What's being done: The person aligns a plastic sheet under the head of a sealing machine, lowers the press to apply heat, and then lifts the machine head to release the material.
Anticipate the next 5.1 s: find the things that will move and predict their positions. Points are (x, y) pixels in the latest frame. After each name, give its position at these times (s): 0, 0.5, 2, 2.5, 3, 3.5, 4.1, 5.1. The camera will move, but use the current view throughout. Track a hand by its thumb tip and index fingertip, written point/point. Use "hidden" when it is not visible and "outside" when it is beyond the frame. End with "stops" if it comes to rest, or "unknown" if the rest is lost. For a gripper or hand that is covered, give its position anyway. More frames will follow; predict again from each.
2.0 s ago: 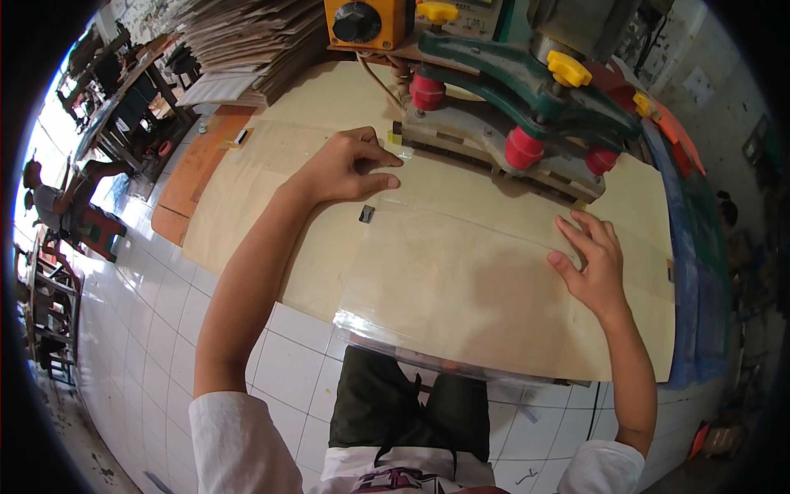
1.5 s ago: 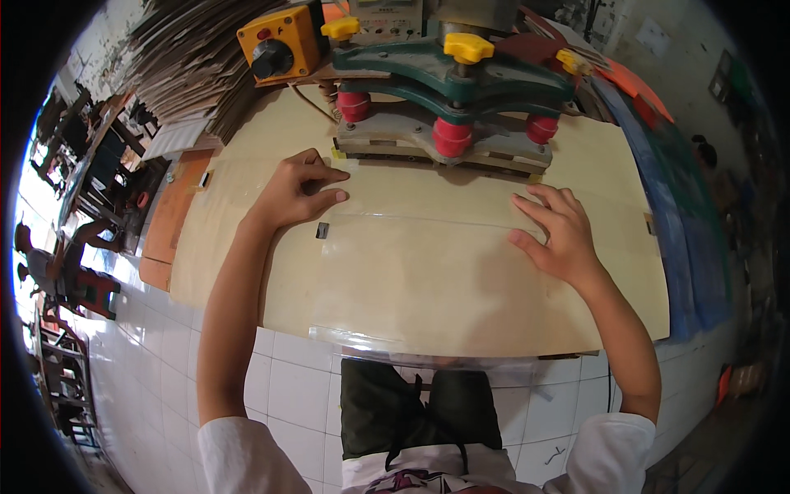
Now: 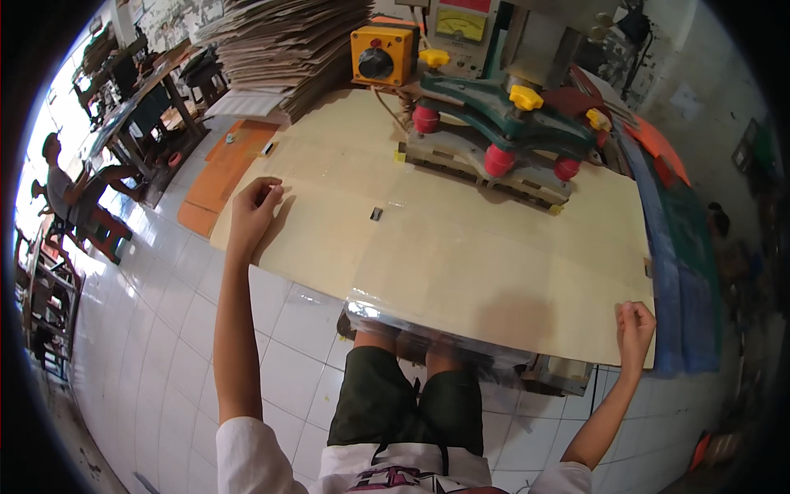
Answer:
right hand: (629, 301)/(625, 321) (632, 305)/(626, 320) (636, 304)/(629, 320) (637, 303)/(630, 319) (637, 303)/(630, 319) (630, 303)/(626, 316) (631, 276)/(645, 271) (643, 278)/(662, 266)

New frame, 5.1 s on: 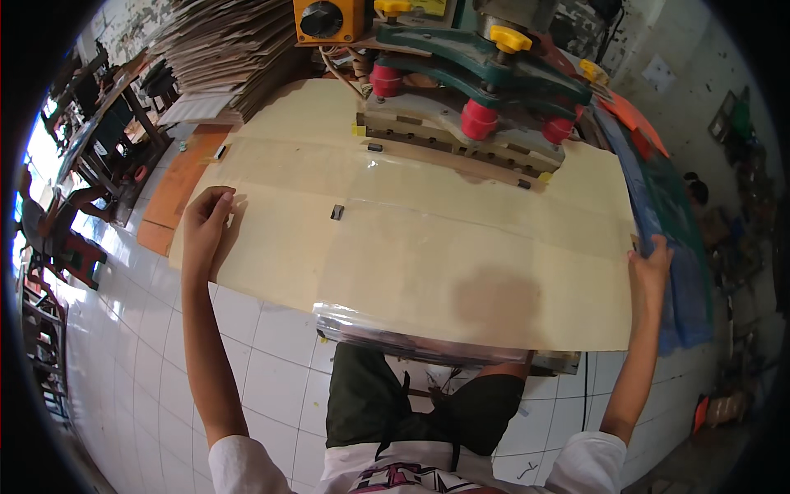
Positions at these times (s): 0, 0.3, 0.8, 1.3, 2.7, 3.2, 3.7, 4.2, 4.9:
clear plastic sheet: (434, 249) (434, 249) (435, 249) (436, 248) (425, 265) (417, 262) (426, 269) (465, 309) (456, 314)
left hand: (228, 196)/(232, 196) (228, 195)/(233, 196) (228, 194)/(233, 195) (228, 196)/(233, 196) (226, 197)/(230, 197) (228, 196)/(232, 197) (228, 195)/(230, 191) (371, 273)/(375, 209) (423, 289)/(402, 288)
right hand: (634, 252)/(653, 238) (650, 249)/(656, 228) (674, 366)/(678, 360) (707, 392)/(716, 396) (561, 274)/(569, 236) (520, 281)/(536, 245) (555, 253)/(563, 256) (608, 288)/(612, 287) (521, 319)/(528, 287)

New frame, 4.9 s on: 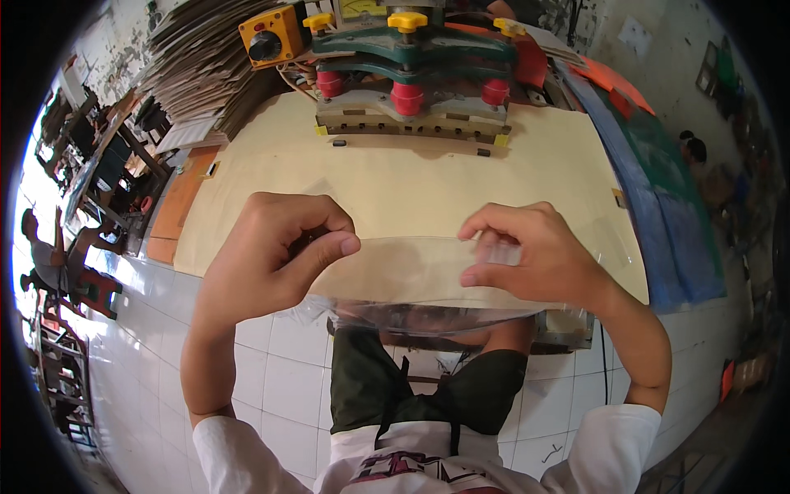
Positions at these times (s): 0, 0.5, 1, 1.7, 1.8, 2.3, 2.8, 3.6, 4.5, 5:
clear plastic sheet: (417, 277) (408, 278) (414, 280) (420, 272) (422, 271) (425, 281) (419, 290) (391, 264) (381, 260) (395, 264)
left hand: (352, 241)/(338, 244) (347, 237)/(333, 239) (378, 244)/(364, 243) (373, 253)/(360, 246) (378, 253)/(364, 247) (393, 273)/(376, 258) (382, 273)/(369, 265) (308, 232)/(303, 232) (308, 221)/(300, 227) (345, 227)/(342, 229)
right hand: (475, 272)/(478, 241) (463, 234)/(462, 246) (453, 244)/(457, 243) (457, 237)/(461, 236) (451, 231)/(454, 230) (418, 235)/(427, 238) (416, 248)/(425, 239) (469, 236)/(470, 225) (438, 226)/(435, 223) (429, 219)/(430, 217)

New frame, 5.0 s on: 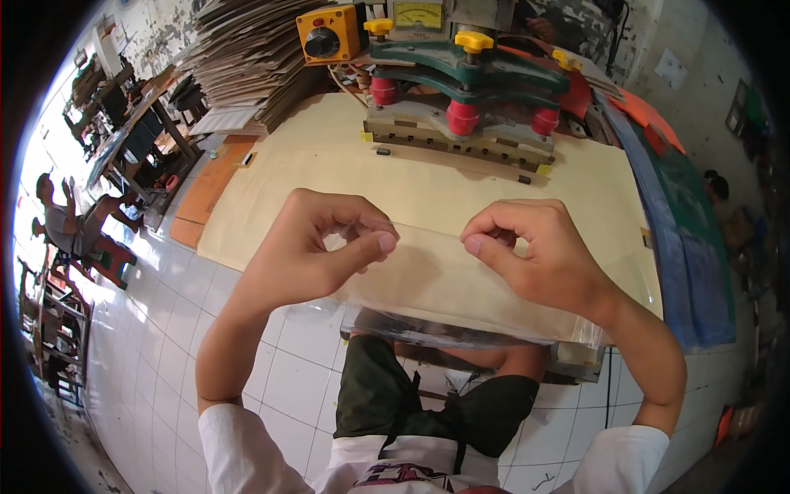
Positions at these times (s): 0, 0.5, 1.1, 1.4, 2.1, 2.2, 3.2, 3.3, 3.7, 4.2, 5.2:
clear plastic sheet: (430, 282) (443, 309) (442, 343) (445, 342) (439, 344) (439, 343) (419, 285) (417, 282) (421, 282) (450, 296) (482, 301)
left hand: (391, 242)/(387, 243) (430, 264)/(420, 264) (435, 282)/(435, 281) (435, 286)/(436, 284) (432, 289)/(435, 288) (430, 291)/(430, 292) (340, 230)/(331, 239) (324, 226)/(318, 234) (322, 218)/(315, 203) (446, 246)/(435, 239) (479, 262)/(467, 258)
right hand: (474, 243)/(474, 241) (458, 247)/(459, 240) (464, 282)/(472, 271) (471, 277)/(476, 265) (461, 284)/(470, 278) (458, 284)/(467, 276) (510, 268)/(508, 266) (519, 257)/(514, 259) (522, 243)/(520, 248) (512, 256)/(513, 254) (537, 248)/(540, 251)

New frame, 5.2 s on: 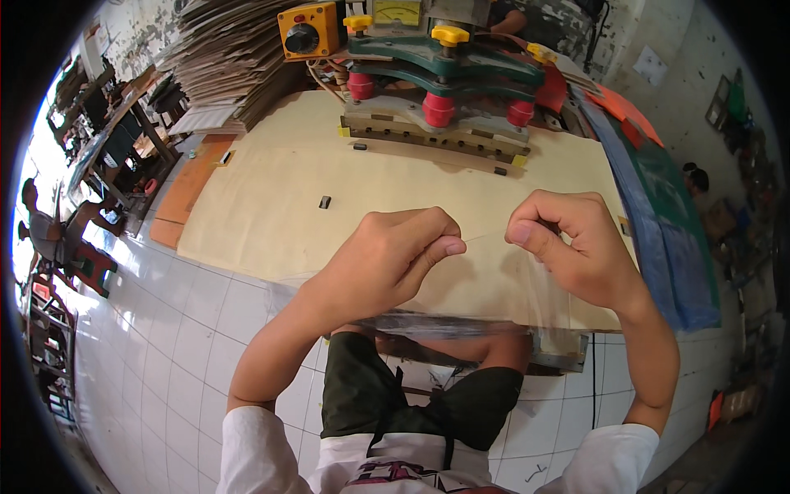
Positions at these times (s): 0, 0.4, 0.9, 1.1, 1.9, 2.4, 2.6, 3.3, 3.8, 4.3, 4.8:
clear plastic sheet: (463, 287) (469, 287) (469, 275) (473, 284) (484, 303) (473, 301) (473, 301) (466, 313) (454, 327) (455, 287) (456, 262)
left hand: (459, 247)/(447, 244) (447, 266)/(422, 255) (412, 241)/(408, 247) (424, 249)/(423, 253) (443, 267)/(453, 260) (448, 259)/(451, 240) (457, 269)/(456, 260) (454, 278)/(450, 273) (449, 291)/(455, 283) (408, 257)/(399, 245) (326, 215)/(317, 223)
right hand: (516, 232)/(519, 236) (549, 225)/(550, 230) (593, 212)/(595, 217) (572, 220)/(575, 208) (489, 261)/(488, 260) (494, 267)/(495, 267) (503, 258)/(505, 254) (494, 275)/(502, 271) (493, 297)/(506, 310) (545, 257)/(549, 257) (614, 257)/(633, 253)

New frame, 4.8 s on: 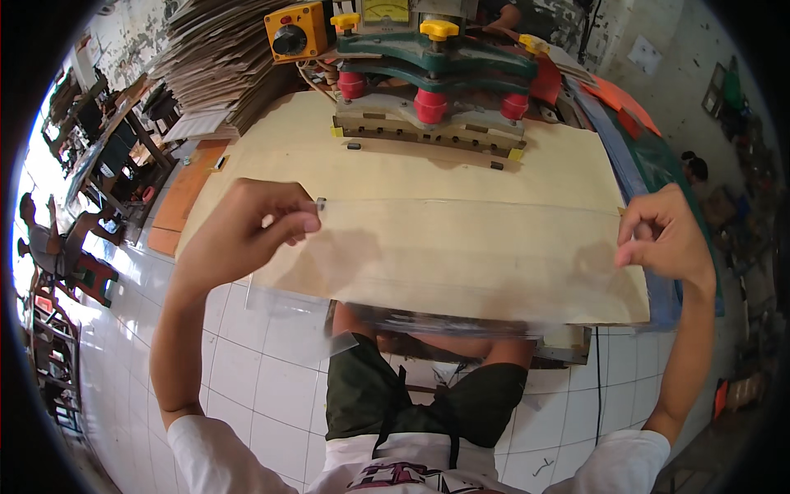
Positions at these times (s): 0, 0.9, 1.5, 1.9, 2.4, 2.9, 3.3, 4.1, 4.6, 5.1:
clear plastic sheet: (451, 262) (411, 235) (431, 243) (439, 248) (438, 253) (429, 246) (441, 249) (444, 243) (435, 242) (435, 242)
left hand: (318, 220)/(310, 227) (250, 174)/(227, 171) (301, 174)/(297, 157) (404, 266)/(394, 224) (407, 266)/(395, 225) (403, 267)/(393, 225) (409, 269)/(394, 227) (405, 269)/(387, 223) (407, 270)/(398, 235) (410, 268)/(396, 225)
right hand: (614, 252)/(633, 247) (642, 214)/(651, 216) (575, 205)/(582, 207) (582, 217)/(590, 218) (669, 234)/(665, 221) (589, 238)/(554, 129) (534, 261)/(536, 224) (534, 245)/(543, 227) (525, 252)/(535, 225) (534, 249)/(538, 228)

